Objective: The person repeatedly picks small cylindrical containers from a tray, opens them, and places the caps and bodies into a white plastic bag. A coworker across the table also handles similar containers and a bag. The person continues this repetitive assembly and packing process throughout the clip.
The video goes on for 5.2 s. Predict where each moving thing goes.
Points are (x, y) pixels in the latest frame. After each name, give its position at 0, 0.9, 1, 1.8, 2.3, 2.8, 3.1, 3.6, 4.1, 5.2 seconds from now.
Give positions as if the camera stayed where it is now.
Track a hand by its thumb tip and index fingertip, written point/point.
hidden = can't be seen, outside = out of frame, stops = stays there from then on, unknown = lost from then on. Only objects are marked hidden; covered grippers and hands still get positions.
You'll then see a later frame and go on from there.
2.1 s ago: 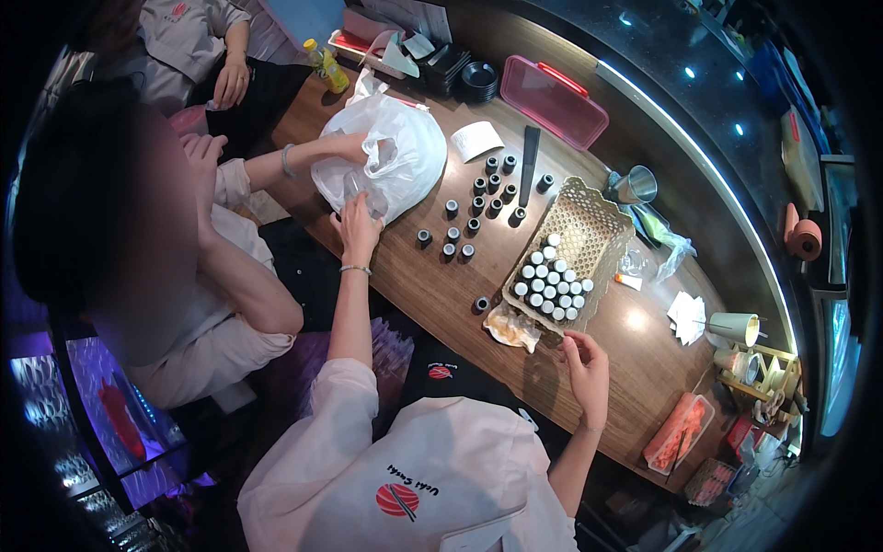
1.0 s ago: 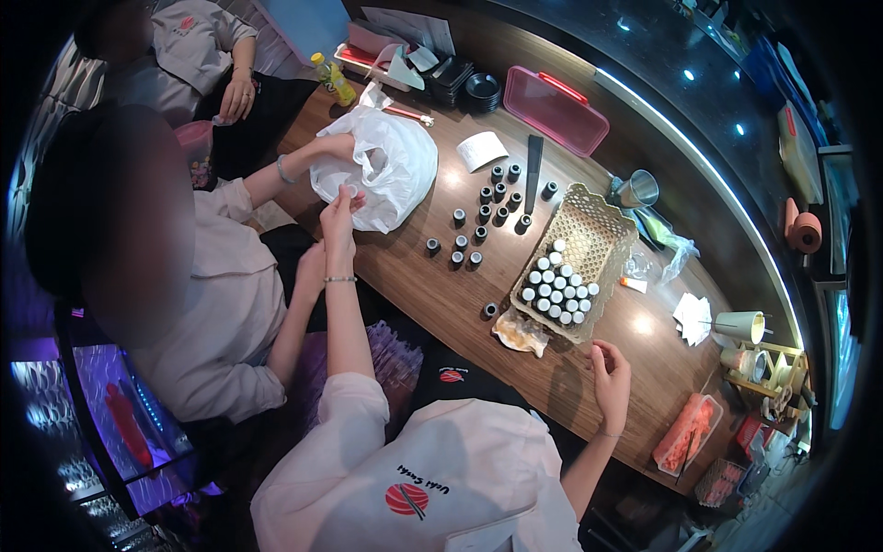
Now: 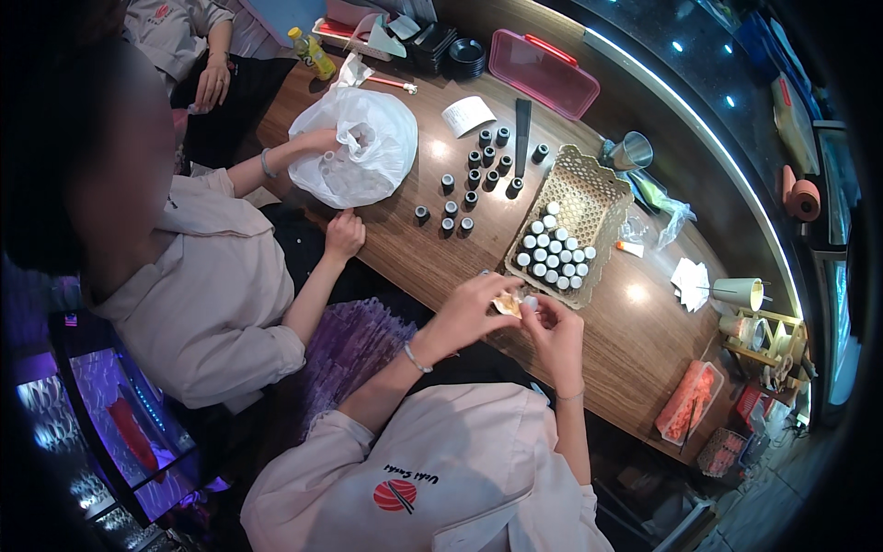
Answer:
white bottle cap: (530, 302) (580, 283) (589, 268) (610, 280) (620, 299) (630, 305) hidden hidden hidden hidden
small dark sauce bottle: (422, 214) (446, 203) (473, 206) (588, 282) (595, 301) (603, 298) (603, 287) (585, 292) (556, 259) hidden
small dark sauce bottle: (447, 226) (447, 226) (447, 226) (447, 226) (447, 226) (447, 226) (447, 226) (447, 226) (447, 226) (461, 185)
left hand: (512, 311)/(514, 287) (447, 212)/(442, 197) (466, 213)/(473, 200) (584, 247)/(596, 277) (606, 264)/(603, 304) (613, 270)/(610, 298) (605, 262)/(600, 292) (594, 283)/(590, 281) (538, 248)/(536, 251) (461, 200)/(465, 172)
right hand: (524, 308)/(529, 300) (574, 298)/(576, 278) (580, 288)/(583, 259) (614, 302)/(603, 263) (626, 320)/(622, 283) (612, 295)/(632, 291) (614, 281)/(624, 275) (595, 262)/(595, 279) (570, 253)/(572, 256) (580, 199)/(580, 187)

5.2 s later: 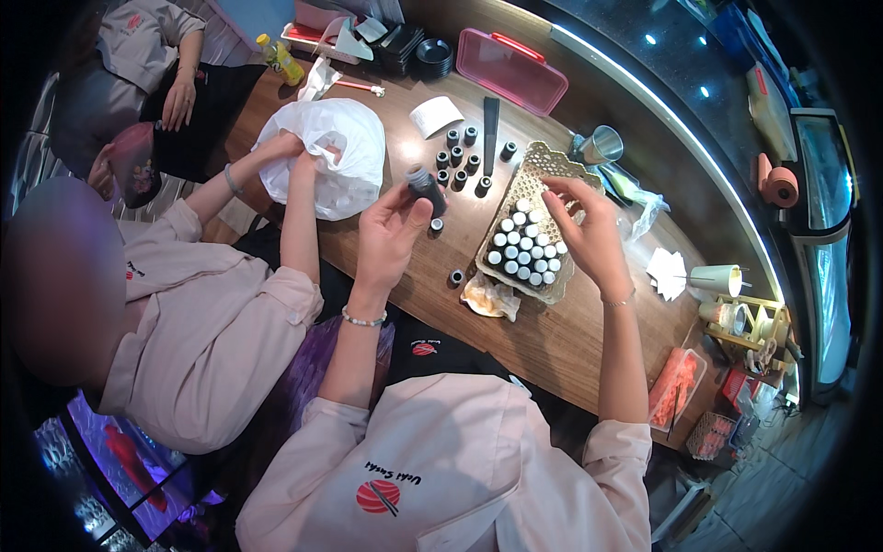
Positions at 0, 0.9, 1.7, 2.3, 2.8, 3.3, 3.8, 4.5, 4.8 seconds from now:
small dark sauce bottle: (426, 190) (565, 135) (553, 125) (513, 58) (527, 82) (537, 92) stops
small translucent bottle stopper: hidden (588, 112) (590, 106) (547, 31) (559, 53) (571, 64) (568, 67) (576, 71) (574, 70)
left hand: (426, 205)/(431, 177) (584, 181)/(575, 106) (574, 158)/(561, 88) (559, 82)/(515, 24) (571, 104)/(530, 44) (579, 117)/(539, 53) (572, 120)/(536, 56) (570, 123)/(538, 56) (565, 126)/(534, 56)
right hand: (548, 198)/(548, 186) (618, 150)/(610, 116) (609, 119)/(607, 97) (569, 47)/(563, 26) (590, 79)/(581, 54) (597, 103)/(592, 71) (599, 97)/(592, 70) (593, 105)/(586, 73) (586, 112)/(585, 77)

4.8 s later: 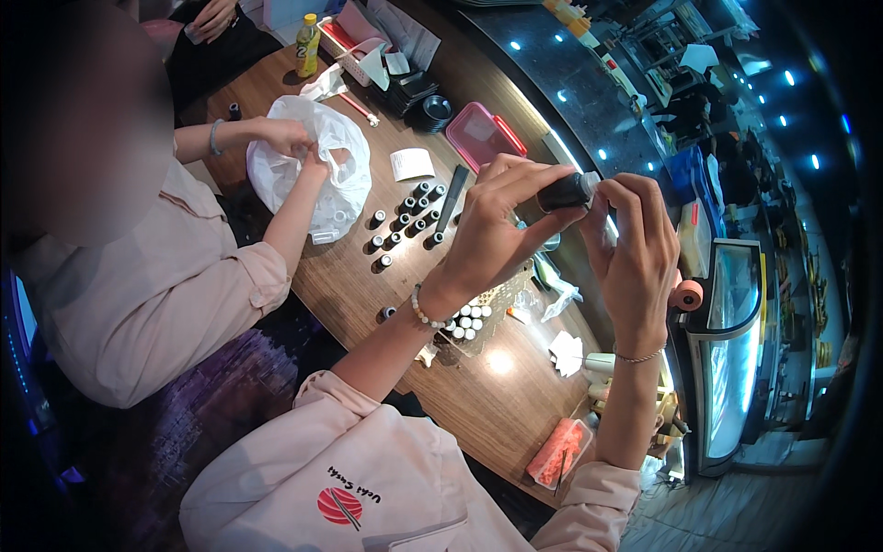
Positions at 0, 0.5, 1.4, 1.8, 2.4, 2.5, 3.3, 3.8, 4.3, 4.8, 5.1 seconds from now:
small dark sauce bottle: (566, 192) (564, 190) (561, 192) (559, 191) (553, 190) (557, 191) (571, 209) (356, 263) (339, 257) stops
small translucent bottle stopper: (592, 185) (590, 183) (586, 183) (580, 182) (570, 181) (575, 184) (341, 280) stops
left hand: (566, 215)/(570, 166) (570, 214)/(571, 165) (575, 216)/(574, 169) (569, 214)/(571, 167) (561, 212)/(566, 166) (565, 216)/(570, 167) (575, 238)/(578, 184) (363, 271)/(356, 252) (338, 267)/(325, 248) (293, 416)/(283, 409) (328, 453)/(315, 451)
right hand: (587, 212)/(603, 193) (602, 199)/(616, 188) (588, 210)/(598, 188) (580, 213)/(590, 187) (579, 218)/(580, 184) (586, 215)/(587, 184) (621, 247)/(649, 201) (544, 380)/(551, 357) (478, 416)/(475, 400) (369, 429)/(369, 418) (357, 390)/(365, 375)

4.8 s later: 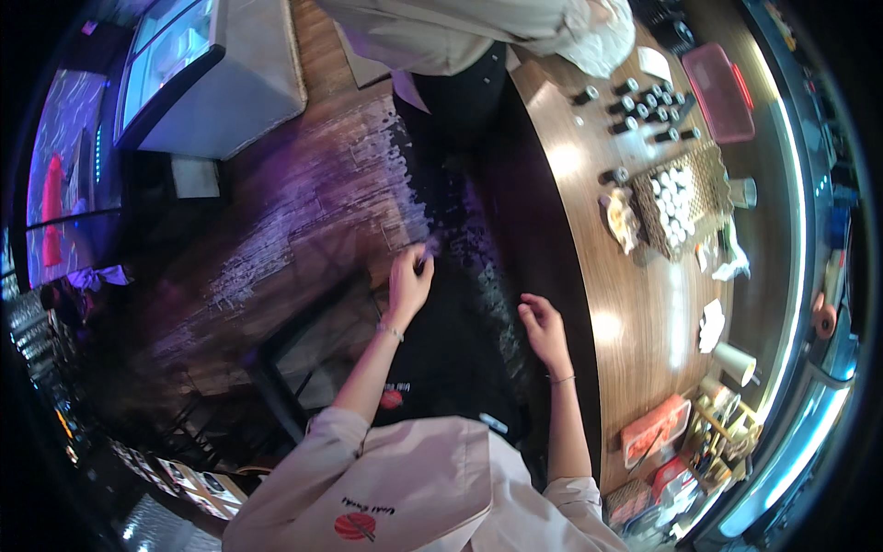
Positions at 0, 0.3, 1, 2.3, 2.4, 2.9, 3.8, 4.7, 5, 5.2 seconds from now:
small translucent bottle stopper: (579, 120) (579, 120) (579, 120) (579, 120) (579, 120) (579, 120) (579, 120) (555, 122) hidden hidden
small translucent plastic cap: hidden hidden hidden (420, 270) (410, 277) (456, 272) (578, 149) stops
left hand: (434, 260)/(425, 249) (433, 327)/(418, 320) (385, 339)/(379, 334) (386, 330)/(384, 329) (384, 329)/(382, 328) (445, 271)/(456, 269) (579, 162)/(574, 143) (554, 131)/(546, 120) (552, 134)/(545, 121) (555, 137)/(546, 127)
right hand: (522, 306)/(524, 295) (495, 274)/(507, 264) (506, 213)/(507, 203) (423, 281)/(425, 259) (411, 289)/(414, 266) (452, 298)/(464, 257) (645, 269)/(653, 259) (659, 263)/(660, 256) (657, 267)/(657, 261) (658, 269)/(659, 263)

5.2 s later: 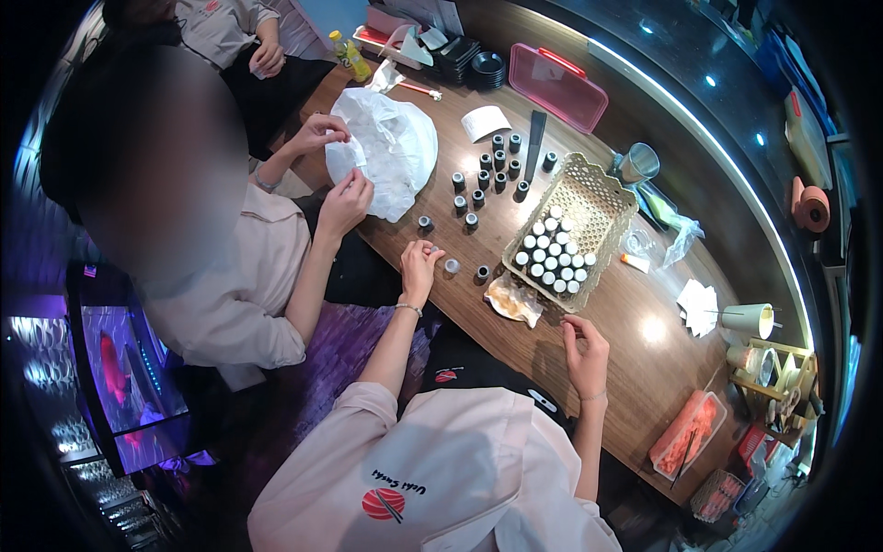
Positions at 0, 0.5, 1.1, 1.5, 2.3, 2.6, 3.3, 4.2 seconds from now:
small dark sauce bottle: (477, 199) (477, 199) (477, 199) (477, 199) (477, 199) (483, 204) (494, 215) (517, 207)
small translucent bottle stopper: hidden hidden hidden (538, 316) (574, 328) (583, 328) (587, 333) (579, 331)
left hand: (442, 252)/(431, 249) (443, 253)/(430, 251) (427, 250)/(424, 245) (520, 308)/(521, 300) (480, 207)/(466, 194) (475, 203)/(468, 192) (489, 223)/(489, 203) (521, 219)/(513, 200)
right hand: (567, 327)/(567, 319) (567, 329)/(568, 321) (565, 333)/(566, 324) (543, 322)/(540, 305) (578, 330)/(575, 320) (588, 332)/(585, 322) (590, 335)/(588, 326) (580, 331)/(577, 324)

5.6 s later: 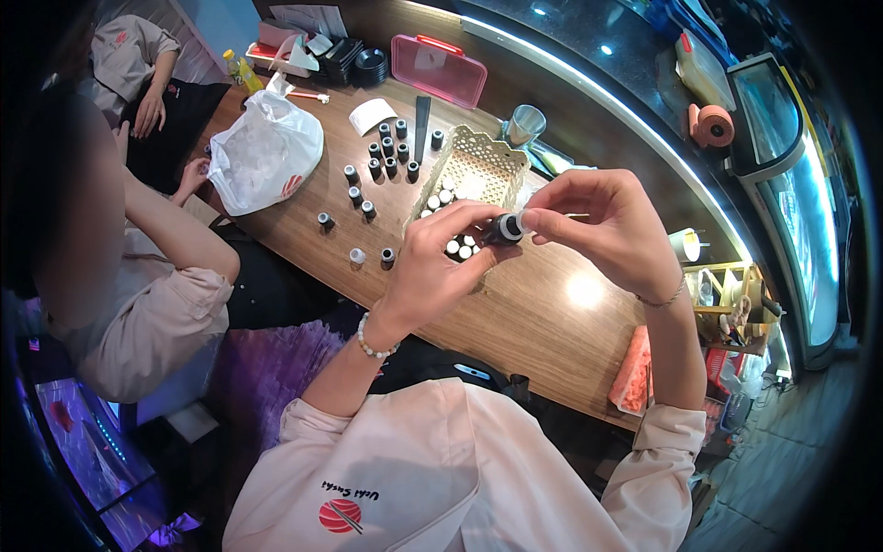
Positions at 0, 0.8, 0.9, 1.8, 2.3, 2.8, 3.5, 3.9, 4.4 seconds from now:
small dark sauce bottle: (502, 230) (506, 244) (507, 246) (512, 257) (515, 248) (463, 186) (328, 256) (337, 250) hidden
small translucent bottle stopper: (519, 225) (520, 240) (520, 242) (525, 253) (526, 241) (461, 163) (330, 248) (338, 244) hidden
left hand: (502, 249)/(506, 216) (497, 262)/(511, 224) (496, 262)/(511, 227) (506, 274)/(521, 237) (513, 269)/(521, 229) (477, 217)/(481, 167) (341, 251)/(329, 245) (350, 251)/(331, 241) (367, 228)/(351, 217)
right hand: (528, 218)/(530, 218) (527, 238)/(534, 232) (528, 241)/(536, 234) (540, 250)/(544, 239) (536, 232)/(539, 225) (559, 220)/(535, 219) (523, 286)/(508, 282) (528, 282)/(514, 278) (533, 279)/(519, 275)

